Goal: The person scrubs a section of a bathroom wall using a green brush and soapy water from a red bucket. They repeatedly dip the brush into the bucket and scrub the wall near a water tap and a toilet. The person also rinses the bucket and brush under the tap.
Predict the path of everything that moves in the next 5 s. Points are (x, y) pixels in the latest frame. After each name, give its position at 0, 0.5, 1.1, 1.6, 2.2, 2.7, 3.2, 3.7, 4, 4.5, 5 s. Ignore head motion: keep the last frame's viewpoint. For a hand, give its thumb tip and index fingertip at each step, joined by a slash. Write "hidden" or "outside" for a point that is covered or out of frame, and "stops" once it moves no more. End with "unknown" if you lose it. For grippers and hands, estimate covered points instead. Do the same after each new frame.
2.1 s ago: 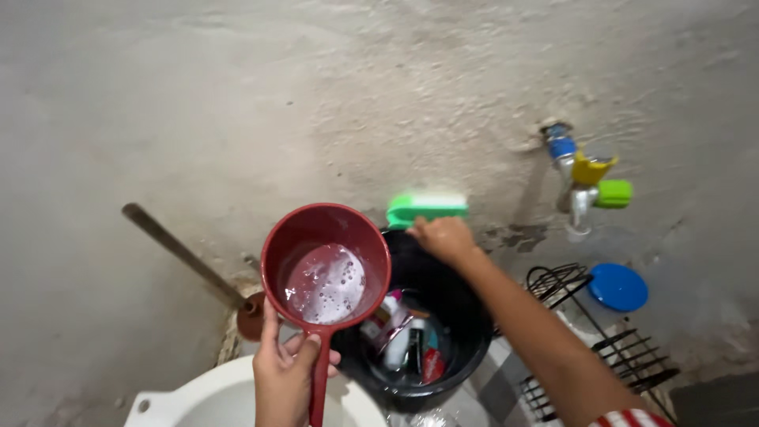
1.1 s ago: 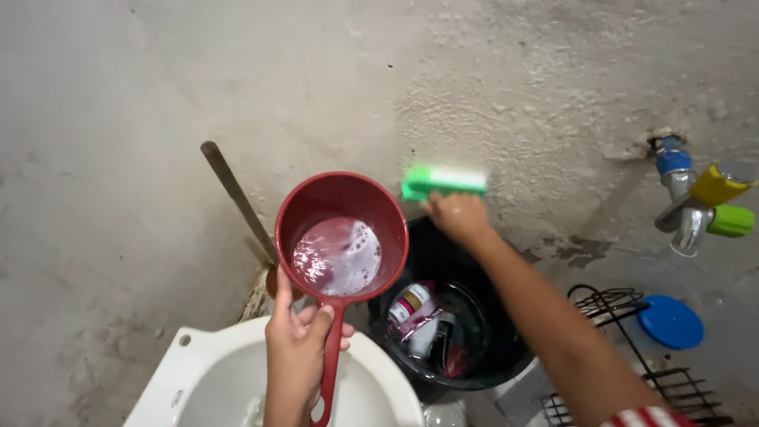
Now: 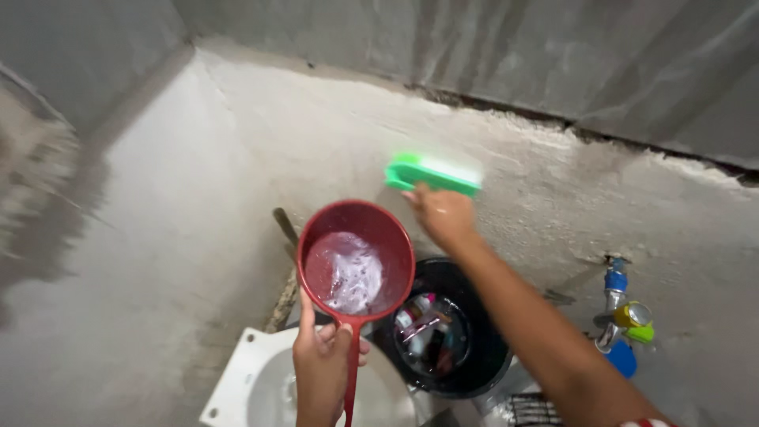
red plastic dipper bucket: (356, 262) (284, 291) (350, 287) (491, 293) (425, 271) (367, 263) (343, 240) (316, 249) (295, 253) (250, 240) (218, 235)
green scrub brush: (433, 176) (365, 183) (349, 312) (472, 344) (424, 308) (370, 294) (473, 228) (393, 155) (468, 136) (422, 149) (347, 151)
left hand: (347, 326)/(299, 283) (263, 376)/(208, 322) outside/(242, 301) outside/(356, 307) (332, 385)/(315, 255) (282, 337)/(288, 236) (291, 299)/(271, 236) (280, 314)/(249, 271) (261, 314)/(232, 268) (213, 302)/(184, 267) (184, 298)/(153, 261)
right hand: (404, 197)/(422, 195) (364, 203)/(384, 214) (366, 304)/(370, 279) (452, 295)/(455, 283) (416, 255)/(434, 252) (375, 270)/(395, 274) (453, 266)/(463, 254) (381, 184)/(402, 181) (442, 169)/(462, 162) (394, 177)/(415, 175) (323, 177)/(343, 179)

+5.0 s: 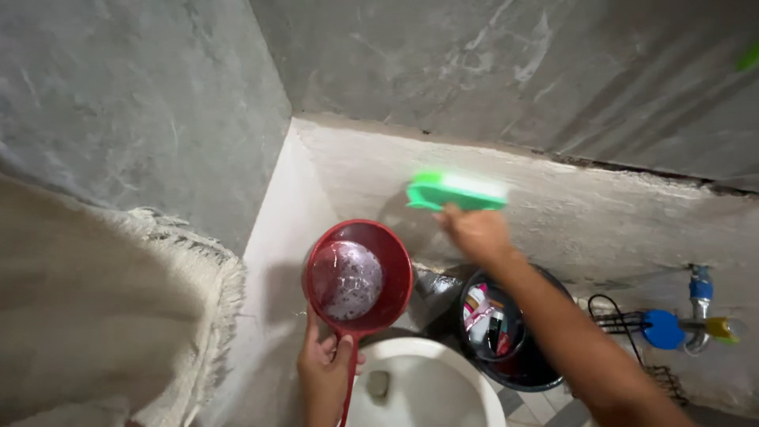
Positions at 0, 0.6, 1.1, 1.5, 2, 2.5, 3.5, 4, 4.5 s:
red plastic dipper bucket: (358, 279) (326, 285) (336, 289) (363, 287) (406, 288) (413, 295) (484, 273) (434, 288) (448, 297)
green scrub brush: (457, 193) (439, 183) (377, 175) (410, 177) (466, 195) (531, 204) (480, 308) (477, 207) (480, 205)
left hand: (349, 338)/(308, 304) (316, 343)/(275, 309) (327, 345)/(291, 308) (355, 343)/(320, 316) (400, 341)/(359, 307) (407, 345)/(367, 312) (467, 332)/(463, 286) (421, 333)/(391, 298) (428, 339)/(405, 301)
right hand: (436, 218)/(453, 217) (419, 208)/(435, 205) (360, 202)/(377, 195) (394, 204)/(411, 200) (448, 221)/(462, 218) (507, 230)/(524, 231) (487, 281)/(487, 283) (463, 230)/(468, 220) (452, 221)/(467, 221)

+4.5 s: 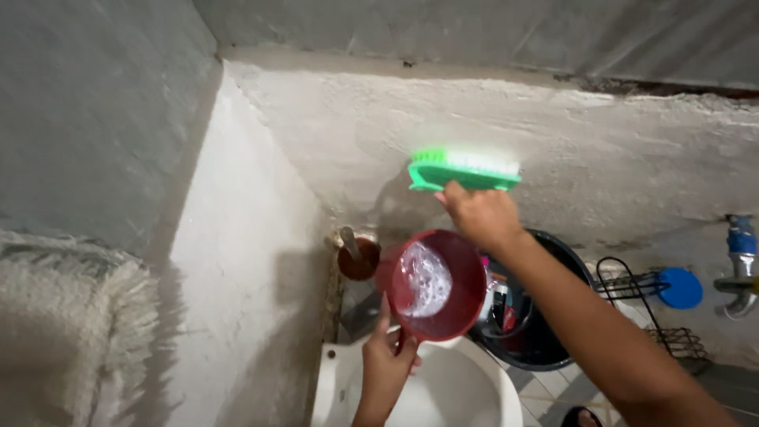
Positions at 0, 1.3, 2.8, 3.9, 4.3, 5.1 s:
red plastic dipper bucket: (434, 286) (436, 271) (410, 285) (435, 284) (431, 295) (616, 412)
green scrub brush: (464, 171) (548, 179) (395, 167) (539, 189) (497, 204) (569, 424)
left hand: (413, 339)/(383, 295) (427, 326)/(390, 291) (400, 338)/(366, 301) (429, 335)/(392, 303) (429, 351)/(385, 322) outside/(554, 401)
right hand: (431, 195)/(450, 193) (512, 206)/(529, 202) (376, 192)/(384, 191) (515, 217)/(525, 210) (475, 218)/(485, 214) (577, 410)/(572, 397)

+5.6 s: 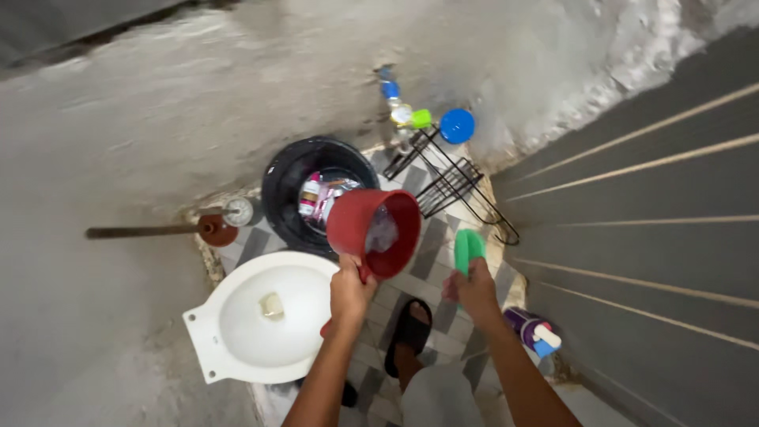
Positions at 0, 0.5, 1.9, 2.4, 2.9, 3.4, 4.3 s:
red plastic dipper bucket: (376, 232) (405, 216) (363, 227) (348, 224) (423, 230) (404, 236) (394, 238)
green scrub brush: (468, 253) (473, 275) (441, 228) (385, 228) (421, 230) (399, 239) (391, 237)
left hand: (368, 273)/(356, 261) (389, 260)/(394, 247) (353, 265)/(337, 264) (339, 264)/(335, 252) (409, 271)/(397, 250) (400, 269)/(391, 264) (398, 261)/(396, 252)
right hand: (455, 272)/(464, 269) (465, 276)/(471, 266) (443, 233)/(451, 229) (401, 238)/(408, 230) (434, 246)/(425, 235) (457, 212)/(459, 215) (435, 220)/(439, 220)

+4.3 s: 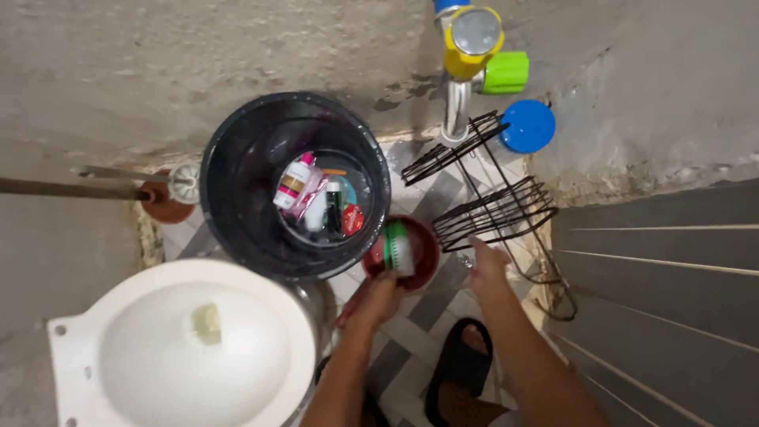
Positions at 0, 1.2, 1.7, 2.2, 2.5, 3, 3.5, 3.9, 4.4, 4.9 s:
red plastic dipper bucket: (401, 253) (377, 262) (403, 259) (427, 190) (437, 176) (451, 197) (435, 166) (429, 178) (336, 126) (324, 154)
green scrub brush: (397, 249) (339, 201) (331, 176) stops
left hand: (398, 289)/(399, 275) (361, 300)/(371, 261) (377, 300)/(369, 288) (407, 286)/(396, 267) (390, 273)/(381, 257) (415, 288)/(405, 278) (405, 270)/(394, 252) (413, 277)/(404, 260) (351, 252)/(335, 229) (352, 278)/(329, 238)
right hand: (471, 239)/(477, 242) (351, 226)/(364, 198) (416, 237)/(416, 224) (431, 29)/outside (451, 66)/(451, 29) (475, 199)/(470, 195) (446, 193)/(443, 189) (391, 229)/(391, 214) (441, 184)/(429, 181) (450, 184)/(439, 180)

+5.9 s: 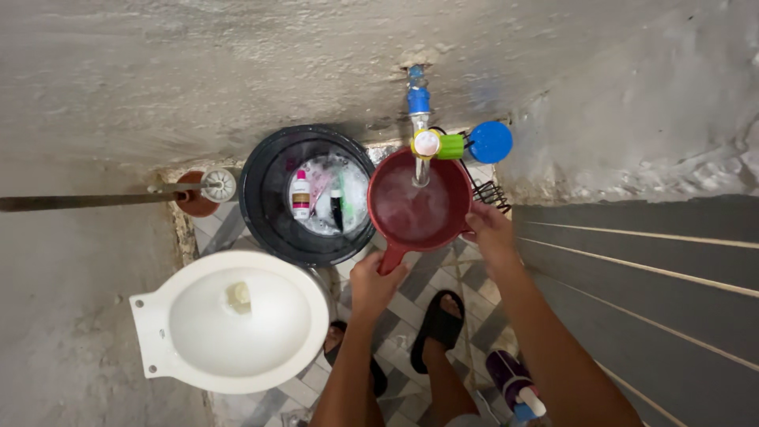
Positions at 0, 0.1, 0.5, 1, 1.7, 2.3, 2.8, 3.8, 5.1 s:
red plastic dipper bucket: (420, 199) (419, 199) (421, 203) (438, 209) (427, 208) (423, 207) (414, 214) (414, 208) (404, 216)
left hand: (407, 264)/(395, 260) (406, 266)/(396, 262) (400, 273)/(396, 267) (387, 221)/(390, 219) (413, 197)/(411, 177) (379, 228)/(340, 200) (381, 245)/(379, 216) (378, 236)/(382, 214) (369, 246)/(363, 213)
right hand: (471, 215)/(468, 205) (471, 217)/(467, 209) (460, 211)/(470, 208) (471, 233)/(478, 205) (458, 238)/(464, 213) (457, 229)/(462, 207) (464, 181)/(477, 145) (432, 158)/(408, 141) (403, 148)/(427, 128)

